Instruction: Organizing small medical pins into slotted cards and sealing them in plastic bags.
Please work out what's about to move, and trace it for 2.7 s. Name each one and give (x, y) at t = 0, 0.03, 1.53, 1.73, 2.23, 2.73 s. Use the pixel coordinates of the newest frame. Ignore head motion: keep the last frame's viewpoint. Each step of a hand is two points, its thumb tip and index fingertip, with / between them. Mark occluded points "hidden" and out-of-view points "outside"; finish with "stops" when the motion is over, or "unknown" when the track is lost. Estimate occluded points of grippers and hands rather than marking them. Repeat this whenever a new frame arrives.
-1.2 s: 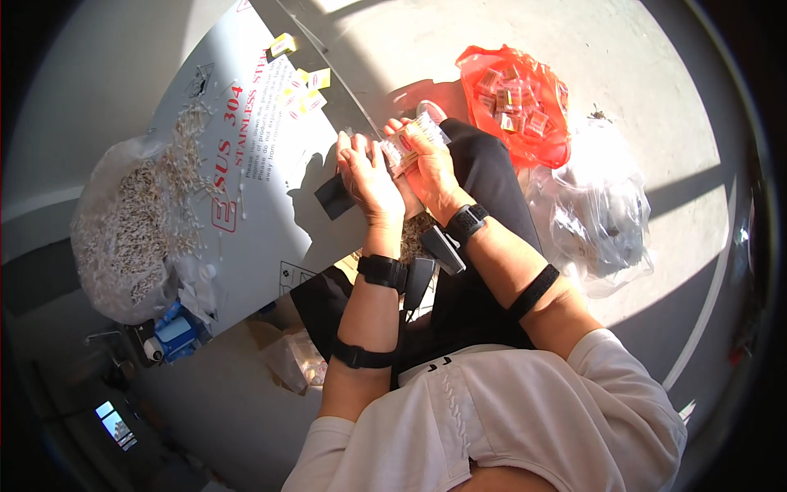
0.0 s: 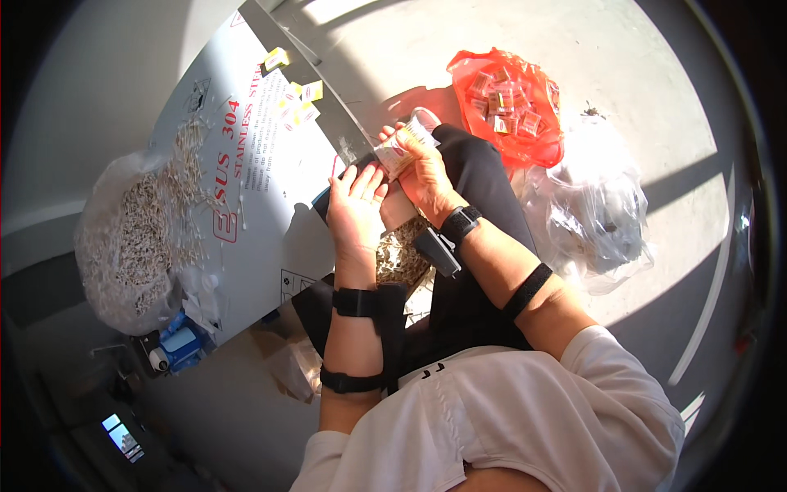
left hand: (328, 175)/(356, 165) (327, 172)/(355, 163) (348, 187)/(368, 180) (352, 194)/(373, 185) stops

